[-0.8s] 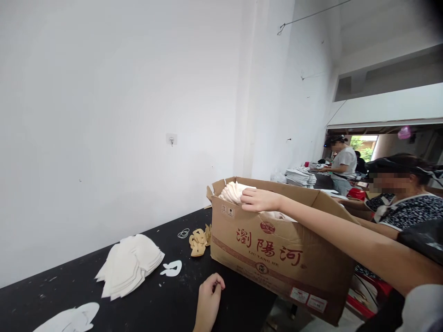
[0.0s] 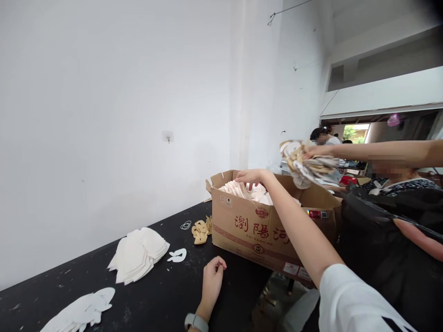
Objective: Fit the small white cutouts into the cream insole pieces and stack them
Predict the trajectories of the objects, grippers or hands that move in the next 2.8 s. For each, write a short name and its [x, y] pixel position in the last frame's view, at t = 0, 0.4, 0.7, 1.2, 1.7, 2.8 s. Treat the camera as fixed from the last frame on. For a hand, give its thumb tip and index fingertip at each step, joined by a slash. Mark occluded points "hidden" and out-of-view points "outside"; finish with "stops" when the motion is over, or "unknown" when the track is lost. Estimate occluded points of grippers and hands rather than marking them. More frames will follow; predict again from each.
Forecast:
stack of cream insole pieces: [237, 191] [237, 190] [247, 191] [247, 191] [247, 191] hidden
left hand: [221, 267]/[226, 270] [220, 269]/[224, 272] [220, 269]/[224, 273] [222, 269]/[226, 274] [215, 274]/[222, 272] outside
right hand: [235, 183]/[237, 184] [239, 186]/[236, 181] [259, 189]/[251, 179] [235, 273]/[226, 285] [222, 281]/[222, 290] [207, 285]/[206, 293]

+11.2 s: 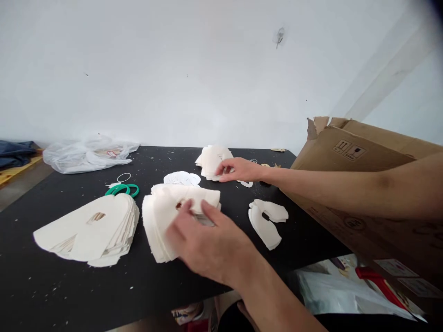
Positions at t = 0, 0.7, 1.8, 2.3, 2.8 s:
left hand: [213, 198]/[199, 195] [177, 203]/[162, 205] [162, 254]/[138, 252] unknown
right hand: [204, 208]/[202, 214] [165, 219]/[171, 225] [175, 208]/[179, 205] [156, 270]/[138, 282] [147, 251]/[139, 271]

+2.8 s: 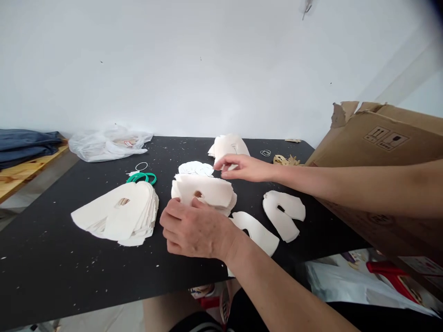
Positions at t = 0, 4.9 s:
left hand: [199, 191]/[182, 192] [158, 302]/[170, 285]
right hand: [173, 233]/[167, 251] [231, 255]/[234, 268]

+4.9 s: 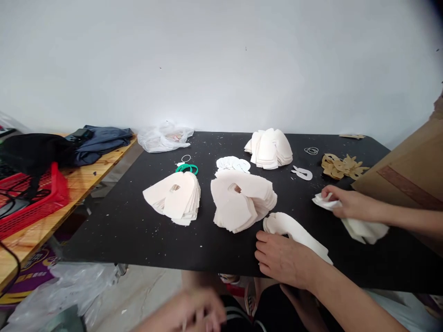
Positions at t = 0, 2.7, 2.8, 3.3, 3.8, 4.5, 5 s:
left hand: [208, 276]/[215, 264] [216, 290]/[215, 300] [217, 291]/[216, 300] [216, 262]/[218, 267] stops
right hand: [268, 252]/[271, 266] [346, 242]/[333, 229] [341, 242]/[326, 231] [246, 238]/[235, 220] [252, 209]/[247, 210] [269, 196]/[268, 196] [265, 208]/[258, 200]

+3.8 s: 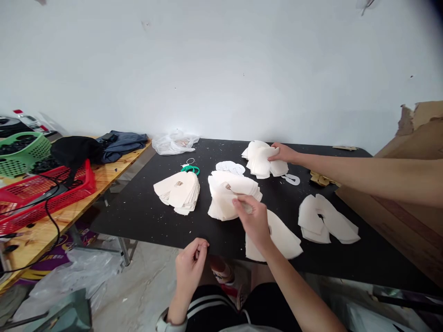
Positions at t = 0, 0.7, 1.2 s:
right hand: [234, 200]/[231, 201] [248, 191]/[250, 192] [246, 201]/[241, 194]

